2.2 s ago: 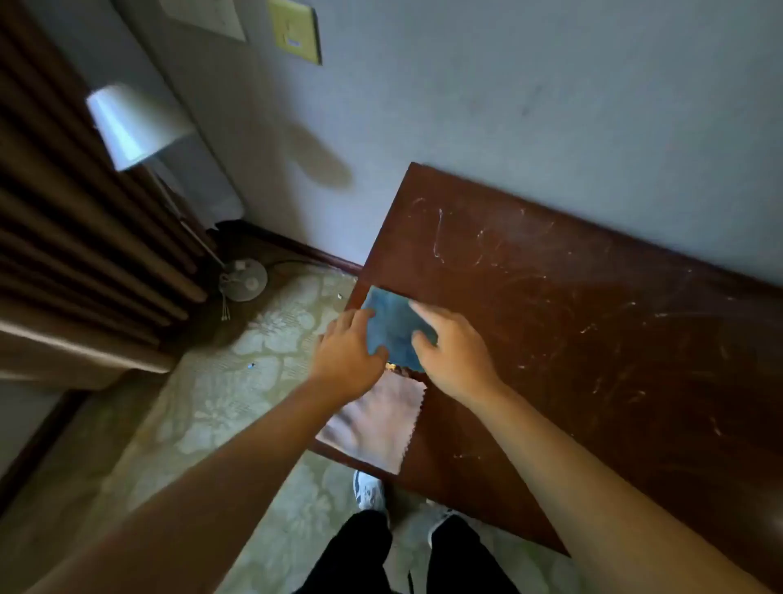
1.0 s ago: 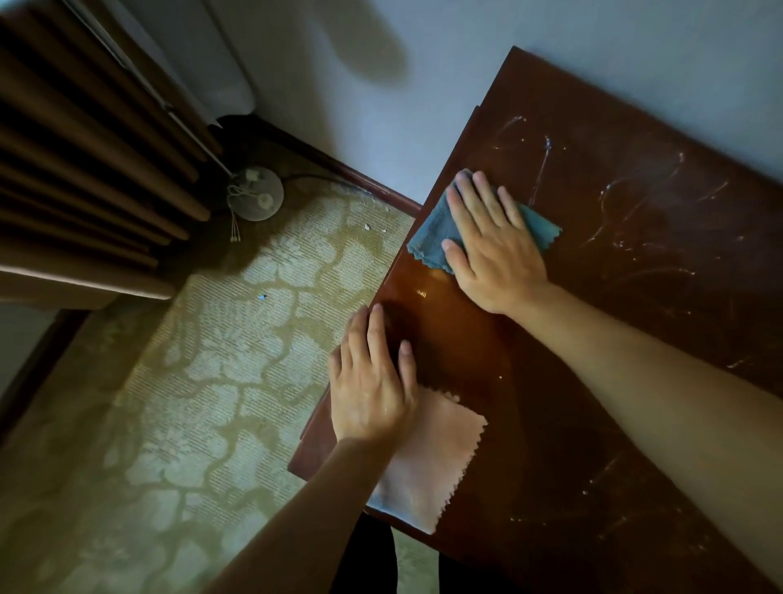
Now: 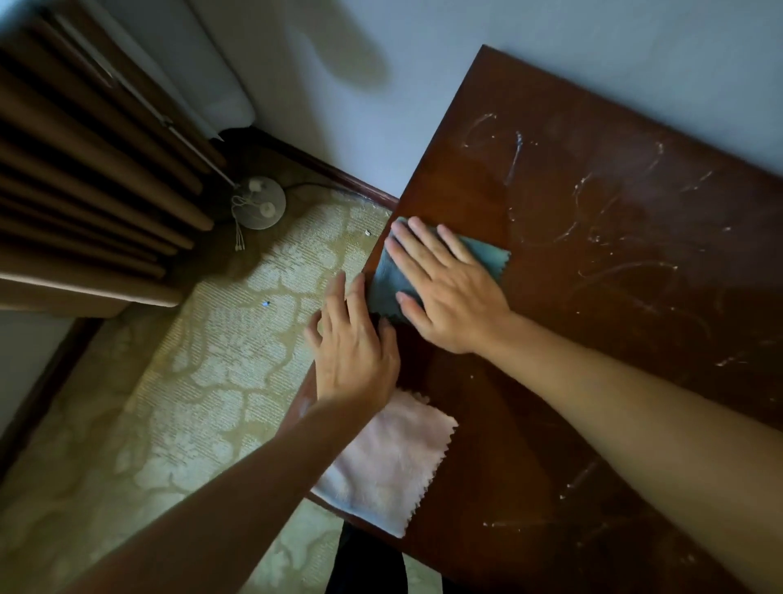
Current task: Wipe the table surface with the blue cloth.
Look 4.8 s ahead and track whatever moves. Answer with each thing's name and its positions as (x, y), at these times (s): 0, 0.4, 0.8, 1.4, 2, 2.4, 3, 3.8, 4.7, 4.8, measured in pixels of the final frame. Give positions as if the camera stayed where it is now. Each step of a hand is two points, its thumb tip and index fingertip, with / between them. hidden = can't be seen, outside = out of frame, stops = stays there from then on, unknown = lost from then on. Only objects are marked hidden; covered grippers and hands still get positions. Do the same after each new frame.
blue cloth: (436, 277) (483, 193) (514, 133) (516, 87) (519, 107) (533, 198) (571, 171) (635, 156) (662, 233) (683, 205)
left hand: (382, 319)/(356, 277) (431, 251)/(404, 212) (430, 217)/(414, 184) (453, 211)/(428, 183) (452, 212)/(429, 184) (453, 218)/(431, 183) (453, 216)/(432, 181) (453, 212)/(435, 177) (511, 257)/(499, 215) (511, 258)/(498, 217)
right hand: (400, 290)/(398, 233) (451, 197)/(459, 145) (479, 130)/(494, 83) (483, 83)/(496, 37) (486, 110)/(487, 62) (501, 204)/(497, 159) (536, 176)/(539, 127) (600, 152)/(613, 107) (623, 235)/(629, 186) (647, 204)/(657, 159)

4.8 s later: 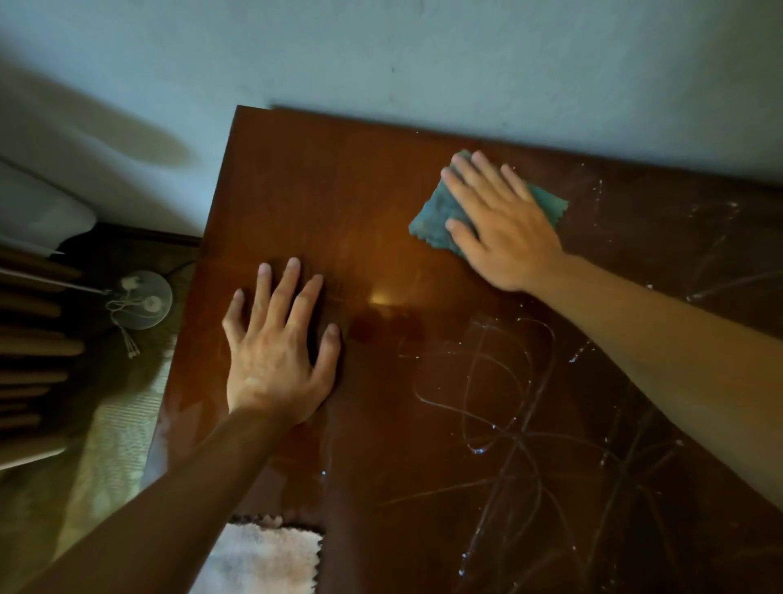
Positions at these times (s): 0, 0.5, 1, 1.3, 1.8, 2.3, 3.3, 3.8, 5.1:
blue cloth: (486, 211) (460, 285) (420, 322) (434, 181) (409, 329) (403, 395) (384, 375) (428, 360) (393, 511)
left hand: (331, 322)/(311, 278) (334, 322)/(311, 276) (331, 322)/(311, 278) (331, 322)/(312, 276) (323, 322)/(312, 278) (296, 445)/(289, 386) (288, 447)/(282, 391) (294, 446)/(282, 390) (290, 530)/(293, 463)
right hand: (449, 221)/(449, 171) (424, 296)/(415, 241) (383, 346)/(374, 285) (401, 187)/(404, 138) (363, 347)/(358, 286) (360, 420)/(355, 353) (339, 395)/(343, 328) (387, 373)/(394, 310) (341, 533)/(347, 455)

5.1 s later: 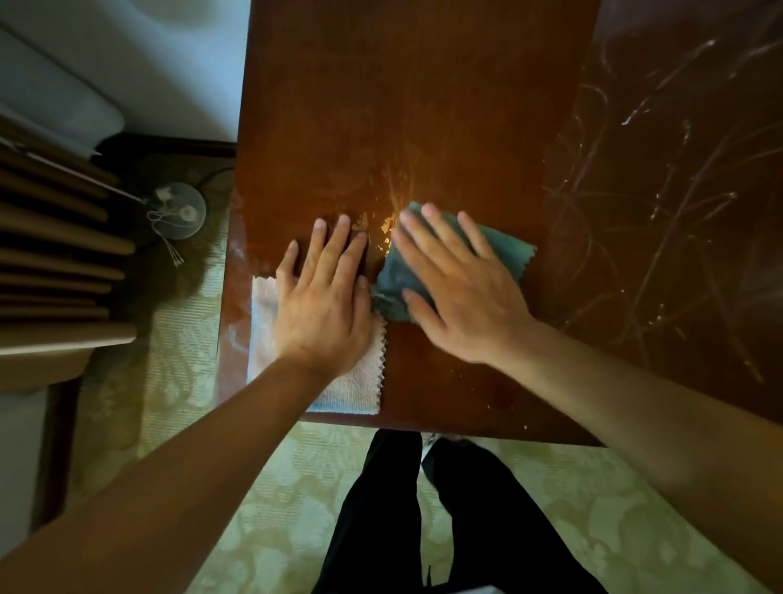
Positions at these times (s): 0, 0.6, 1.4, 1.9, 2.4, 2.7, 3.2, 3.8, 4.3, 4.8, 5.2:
blue cloth: (450, 269) (456, 295) (517, 395) (539, 354) (564, 270) (562, 263) (551, 329) (556, 265) (566, 237) (575, 195) (601, 80)
left hand: (361, 278)/(356, 235) (367, 278)/(355, 232) (370, 282)/(351, 233) (483, 220)/(473, 171) (477, 225)/(465, 174) (477, 225)/(465, 175) (477, 224)/(466, 174) (477, 225)/(465, 174) (476, 224)/(465, 174) (474, 226)/(465, 174) (484, 173)/(479, 133)
right hand: (405, 290)/(404, 227) (411, 316)/(411, 254) (473, 414)/(464, 352) (500, 367)/(496, 303) (520, 285)/(522, 223) (519, 278)/(511, 218) (507, 351)/(494, 288) (514, 279)/(502, 222) (521, 255)/(514, 196) (527, 207)/(528, 148) (557, 88)/(564, 34)

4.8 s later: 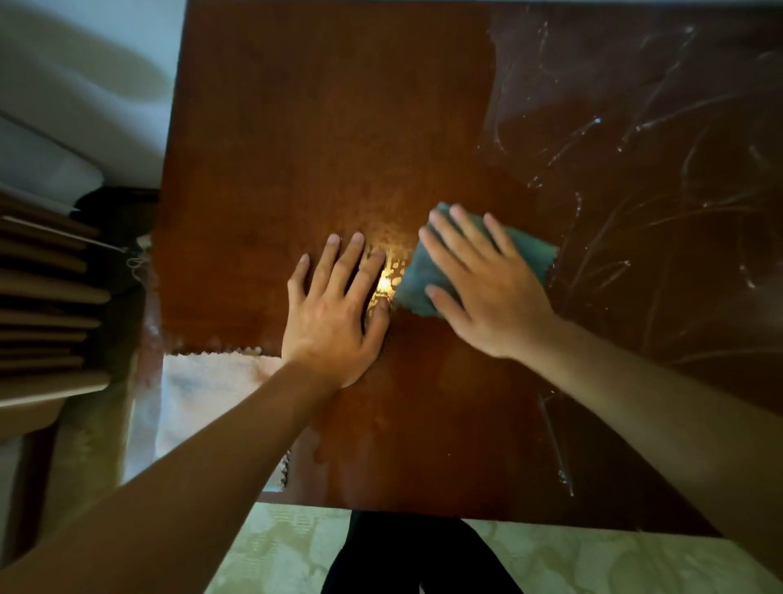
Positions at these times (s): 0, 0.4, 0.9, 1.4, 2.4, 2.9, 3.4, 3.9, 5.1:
blue cloth: (475, 268) (496, 158) (506, 108) (520, 87) (571, 68) (612, 58) (566, 75) (529, 109) (603, 156)
left hand: (380, 299)/(372, 248) (386, 249)/(383, 210) (429, 146)/(426, 111) (432, 149)/(427, 112) (432, 147)/(428, 112) (430, 147)/(423, 111) (433, 144)/(423, 110) (433, 147)/(423, 112) (521, 179)/(507, 140)
right hand: (429, 280)/(430, 223) (453, 168)/(462, 117) (458, 120)/(466, 72) (478, 92)/(487, 46) (535, 41)/(577, 4) (570, 36)/(605, 1) (526, 54)/(556, 17) (488, 102)/(511, 61) (553, 165)/(560, 115)

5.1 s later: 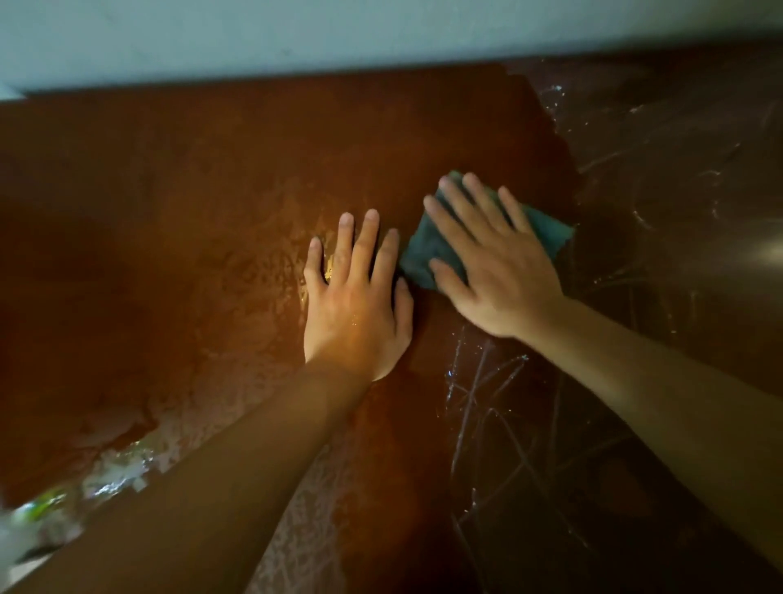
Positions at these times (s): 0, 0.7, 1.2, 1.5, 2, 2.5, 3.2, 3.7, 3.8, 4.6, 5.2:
blue cloth: (485, 241) (490, 240) (493, 303) (489, 330) (477, 369) (490, 332) (496, 458) (504, 465) (499, 518) (501, 556) (458, 593)
left hand: (401, 277)/(384, 229) (401, 275)/(386, 226) (401, 273)/(385, 226) (402, 273)/(386, 226) (400, 275)/(384, 227) (402, 286)/(390, 228) (411, 464)/(398, 399) (407, 469)/(403, 408) stops
right hand: (434, 256)/(436, 195) (444, 251)/(452, 191) (441, 308)/(461, 246) (434, 338)/(450, 274) (429, 377)/(441, 314) (437, 342)/(448, 280) (444, 481)/(439, 411) (450, 490)/(449, 414) (448, 547)/(444, 465) (447, 565)/(455, 491) outside/(433, 527)

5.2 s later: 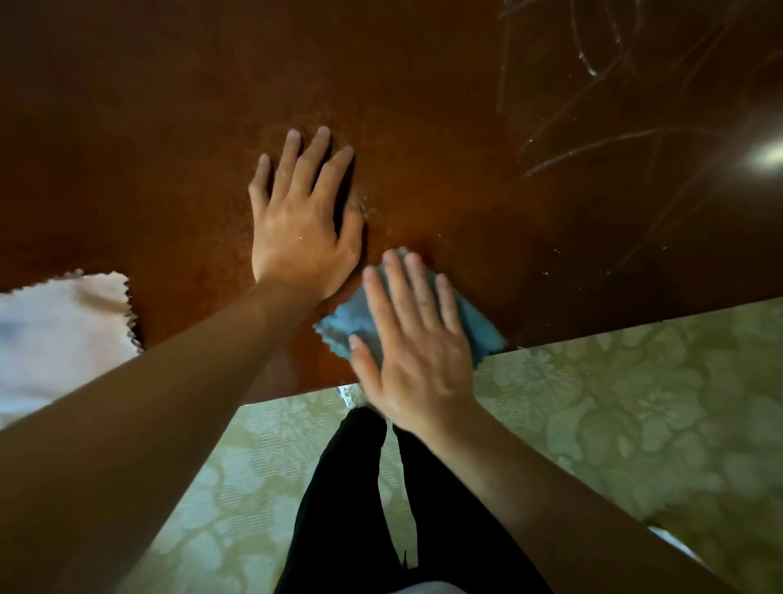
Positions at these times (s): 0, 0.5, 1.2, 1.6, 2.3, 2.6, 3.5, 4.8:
blue cloth: (410, 321) (405, 321) (523, 259) (511, 219) (503, 157) (601, 118) (500, 106) (512, 55)
left hand: (350, 195)/(340, 145) (355, 193)/(341, 146) (424, 115)/(404, 62) (420, 116)/(401, 68) (419, 120)/(399, 70) (418, 118)/(400, 72) (415, 120)/(396, 77) (420, 114)/(404, 73)
right hand: (358, 330)/(383, 263) (354, 325)/(379, 261) (472, 256)/(504, 195) (461, 205)/(501, 150) (444, 145)/(479, 93) (559, 90)/(607, 42) (451, 85)/(492, 30) (458, 45)/outside

